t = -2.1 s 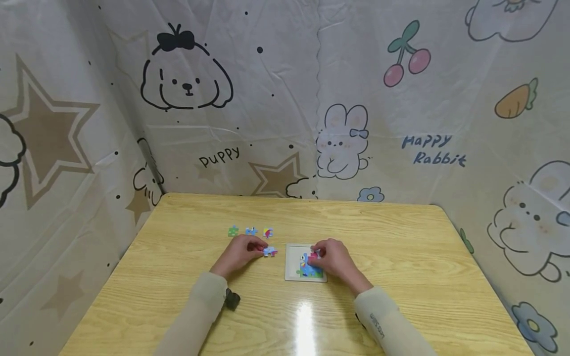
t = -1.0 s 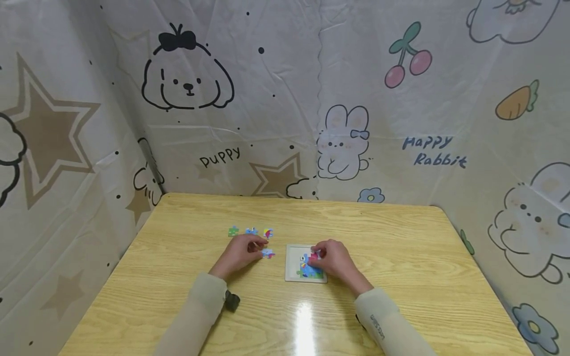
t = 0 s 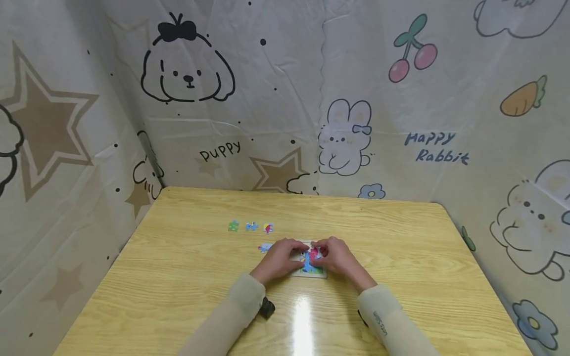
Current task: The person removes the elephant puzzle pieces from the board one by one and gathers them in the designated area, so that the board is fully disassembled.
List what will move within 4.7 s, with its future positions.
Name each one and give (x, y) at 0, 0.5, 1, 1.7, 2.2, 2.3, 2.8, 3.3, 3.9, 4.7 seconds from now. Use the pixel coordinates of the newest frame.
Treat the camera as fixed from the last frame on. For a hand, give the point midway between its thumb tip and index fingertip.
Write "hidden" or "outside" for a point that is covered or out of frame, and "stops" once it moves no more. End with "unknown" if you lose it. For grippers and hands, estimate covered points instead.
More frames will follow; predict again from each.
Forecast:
blue elephant eye puzzle piece: (306, 257) (306, 258) (306, 256) (305, 253) (302, 253) (302, 253) (301, 253) (287, 251) (263, 248) (251, 247)
left hand: (306, 254) (305, 254) (305, 253) (303, 249) (300, 250) (300, 249) (298, 247) (285, 245) (261, 243) (250, 243)

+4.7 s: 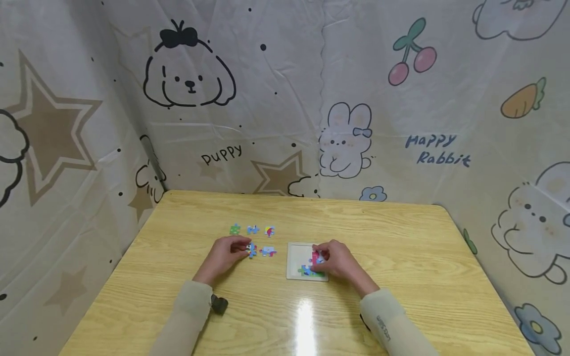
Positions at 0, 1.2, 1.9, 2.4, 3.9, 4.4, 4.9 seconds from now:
blue and green puzzle piece: (306, 271) (306, 271) (307, 270) (307, 271) (306, 268) (290, 265) (268, 259)
left hand: (251, 245) (261, 243) (307, 266) (307, 268) (304, 265) (289, 261) (267, 256)

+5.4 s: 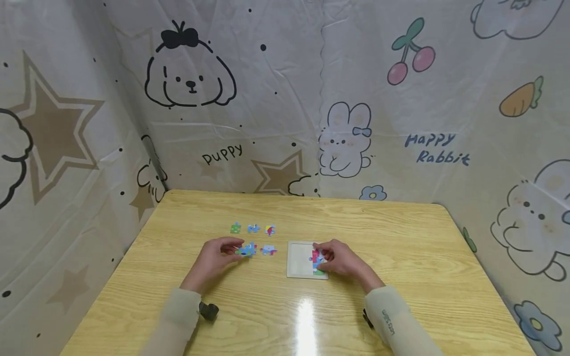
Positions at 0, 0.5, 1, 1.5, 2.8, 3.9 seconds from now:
blue and green puzzle piece: (246, 251) (233, 250) (226, 251) stops
left hand: (244, 247) (232, 245) (227, 246) (228, 247) (230, 243) (293, 249)

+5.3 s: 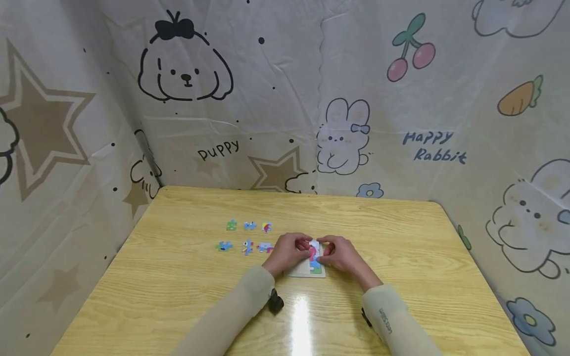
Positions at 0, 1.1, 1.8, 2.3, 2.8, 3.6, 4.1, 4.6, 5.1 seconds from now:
pale blue and pink corner puzzle piece: (314, 247) (315, 248) (315, 246) (304, 249) (289, 255) (269, 263) (265, 266) stops
left hand: (311, 245) (314, 244) (313, 243) (303, 246) (290, 252) (270, 260) (264, 261) (262, 264) (273, 258)

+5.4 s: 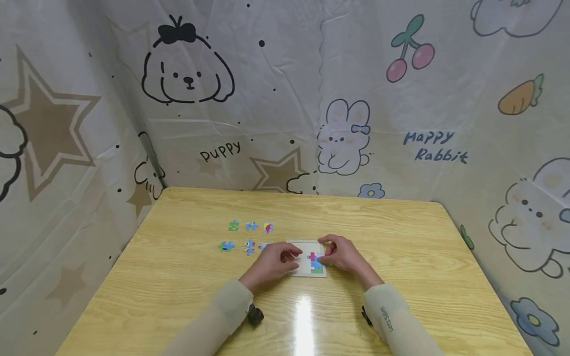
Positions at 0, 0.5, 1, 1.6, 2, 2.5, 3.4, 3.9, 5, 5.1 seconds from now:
pink and blue puzzle piece: (314, 258) (315, 258) (315, 257) (314, 256) (312, 255) (303, 257) (284, 257) (263, 258) (244, 263) (244, 263)
left hand: (299, 257) (310, 258) (312, 255) (313, 253) (310, 252) (303, 252) (283, 254) (264, 256) (245, 260) (245, 261)

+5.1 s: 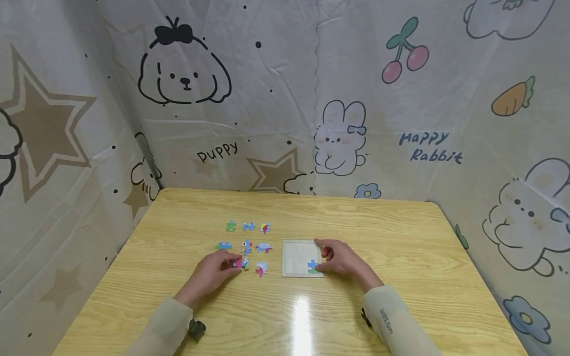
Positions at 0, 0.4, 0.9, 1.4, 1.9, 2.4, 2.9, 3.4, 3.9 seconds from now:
left hand: (242, 261) (243, 262) (244, 261) (244, 261) (242, 261) (265, 260) (298, 266) (311, 265) (312, 265)

